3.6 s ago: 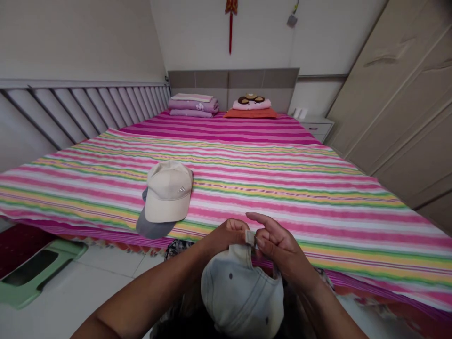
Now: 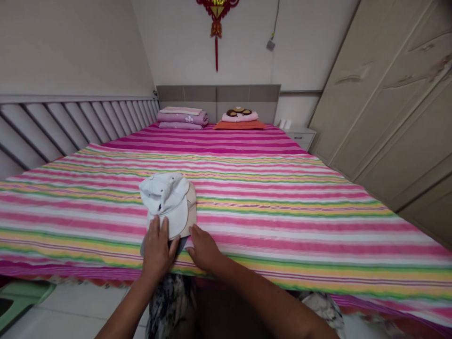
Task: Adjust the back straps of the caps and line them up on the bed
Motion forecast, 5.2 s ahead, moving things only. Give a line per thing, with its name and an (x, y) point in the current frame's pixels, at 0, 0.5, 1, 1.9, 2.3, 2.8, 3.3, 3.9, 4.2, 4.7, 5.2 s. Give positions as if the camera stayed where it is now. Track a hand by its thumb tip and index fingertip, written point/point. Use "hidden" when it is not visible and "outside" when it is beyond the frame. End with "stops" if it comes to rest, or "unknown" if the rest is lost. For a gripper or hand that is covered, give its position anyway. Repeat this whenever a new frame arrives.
white baseball cap with dark logo: (166, 200) (165, 203) (165, 203) (165, 203) (165, 203) (162, 198) (214, 233) (241, 276) (244, 279) (258, 313) (270, 338)
left hand: (176, 235)/(166, 216) (177, 260)/(172, 241) (194, 248)/(192, 275) (163, 239)/(169, 244) (163, 237)/(163, 243) (152, 226)/(149, 222) (206, 288)/(207, 264) (198, 239)/(219, 238) (196, 243)/(218, 242) (232, 269)/(238, 252) (252, 278)/(249, 268)
right hand: (187, 249)/(188, 227) (185, 273)/(182, 256) (273, 252)/(266, 271) (234, 267)/(236, 282) (226, 281)/(230, 298) (210, 270)/(216, 284) (245, 244)/(232, 235) (261, 270)/(249, 257) (275, 286)/(263, 263) (292, 298)/(271, 271) (315, 299)/(305, 291)

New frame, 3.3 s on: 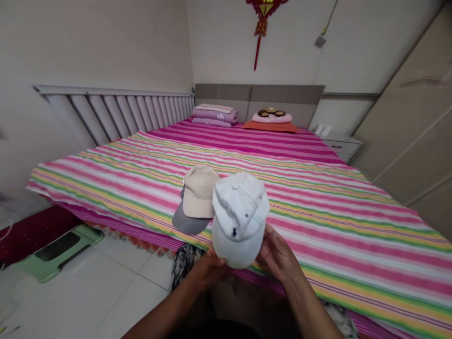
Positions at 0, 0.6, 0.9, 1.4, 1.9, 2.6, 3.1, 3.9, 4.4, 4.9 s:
white baseball cap with dark logo: (239, 217) (259, 258) (263, 260) (273, 288) (284, 308) (277, 313) (262, 308) stops
left hand: (226, 260)/(228, 242) (223, 220)/(240, 224) (222, 222)/(240, 226) (254, 248)/(259, 237) (272, 259)/(268, 252) (272, 249)/(269, 248) (270, 246)/(265, 247) (274, 251)/(272, 252) (275, 252)/(274, 253) (277, 255)/(275, 256)
right hand: (268, 231)/(255, 222) (281, 256)/(269, 244) (292, 273)/(282, 253) (308, 288)/(289, 262) (333, 291)/(323, 285) (343, 282)/(336, 277) (301, 261)/(298, 269) (289, 257)/(287, 270) (291, 256)/(288, 268) (286, 260)/(287, 273)

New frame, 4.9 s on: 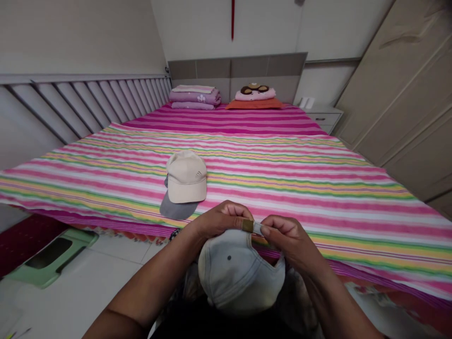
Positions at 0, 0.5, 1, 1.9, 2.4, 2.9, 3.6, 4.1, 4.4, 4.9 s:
white baseball cap with dark logo: (239, 271) (238, 271) (239, 276) (238, 274) (238, 276) (240, 277) stops
left hand: (252, 223)/(252, 224) (251, 222)/(249, 219) (246, 237)/(254, 223) (245, 231)/(255, 216) (248, 240)/(258, 221) (251, 235)/(262, 219) (252, 232)/(262, 217) (251, 235)/(253, 207) (248, 233)/(243, 201) (249, 236)/(245, 202)
right hand: (260, 226)/(263, 238) (260, 226)/(265, 238) (262, 223)/(266, 234) (259, 224)/(264, 235) (257, 225)/(262, 236) (257, 227)/(263, 238) (257, 225)/(261, 237) (252, 227)/(258, 236) (257, 227)/(255, 232) (250, 229)/(254, 234)

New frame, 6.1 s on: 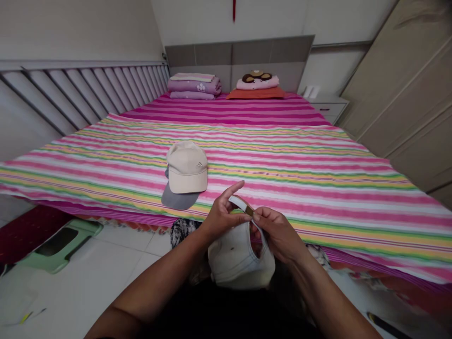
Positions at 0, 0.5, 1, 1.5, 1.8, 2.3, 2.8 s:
white baseball cap with dark logo: (240, 256) (258, 244) (251, 257) (250, 259) (250, 258) (251, 256) (256, 253)
left hand: (251, 217)/(241, 181) (267, 201)/(262, 182) (249, 216)/(250, 207) (251, 217)/(250, 218) (252, 216)/(251, 219) (245, 200)/(249, 208) (257, 217)/(256, 205)
right hand: (253, 214)/(255, 222) (270, 196)/(269, 201) (266, 207)/(260, 217) (259, 214)/(264, 225) (258, 214)/(265, 225) (262, 212)/(268, 222) (268, 205)/(269, 222)

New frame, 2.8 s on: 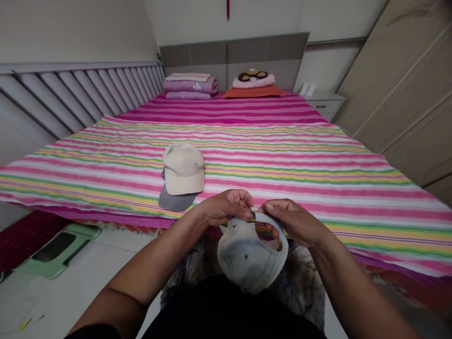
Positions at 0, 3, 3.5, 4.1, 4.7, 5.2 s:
white baseball cap with dark logo: (251, 253) (267, 238) (281, 215) (296, 192) (343, 160) (337, 172)
left hand: (252, 217)/(251, 205) (240, 258)/(251, 245) unknown

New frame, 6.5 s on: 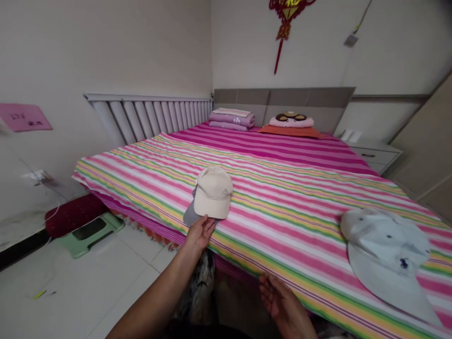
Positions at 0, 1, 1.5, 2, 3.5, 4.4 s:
beige baseball cap: (213, 192) (225, 181) (274, 240) (266, 257) (259, 306) (263, 310)
left hand: (208, 216)/(206, 215) (217, 215)/(216, 209) (240, 264)/(249, 258) (225, 225)/(239, 225) (249, 253)/(249, 248) (260, 256)/(260, 255)
right hand: (267, 275)/(267, 274) (258, 261)/(254, 263) (312, 246)/(303, 227) (300, 265)/(290, 252) (314, 298)/(307, 295) (302, 260)/(299, 267)

